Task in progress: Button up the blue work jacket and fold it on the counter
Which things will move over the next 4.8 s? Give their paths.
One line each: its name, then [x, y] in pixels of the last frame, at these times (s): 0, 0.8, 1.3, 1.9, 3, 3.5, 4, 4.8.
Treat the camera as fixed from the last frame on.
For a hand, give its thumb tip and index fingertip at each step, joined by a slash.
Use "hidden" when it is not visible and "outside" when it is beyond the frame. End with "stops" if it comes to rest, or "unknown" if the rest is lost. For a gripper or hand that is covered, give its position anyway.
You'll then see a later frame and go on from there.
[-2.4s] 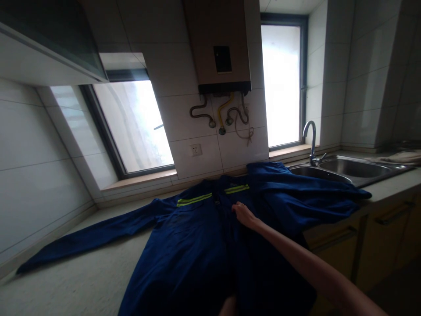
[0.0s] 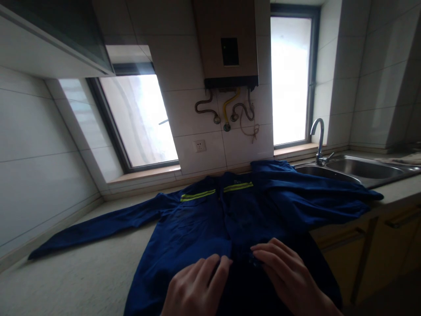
left hand: [229, 285]/[232, 263] [222, 284]/[239, 267] [225, 284]/[241, 268] [225, 267]/[233, 257] unknown
right hand: [269, 263]/[256, 258] [268, 271]/[256, 269] [264, 272]/[255, 268] [258, 270]/[255, 266] [255, 272]/[248, 273] [256, 268]/[243, 264] [258, 248]/[253, 246] [253, 261]/[249, 265]

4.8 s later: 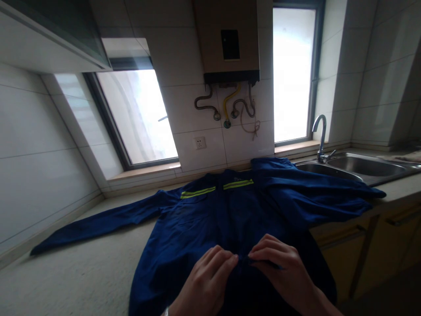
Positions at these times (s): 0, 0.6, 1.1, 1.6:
left hand: [222, 270]/[243, 261] [221, 276]/[243, 264] [231, 282]/[247, 277] [244, 288]/[248, 282]

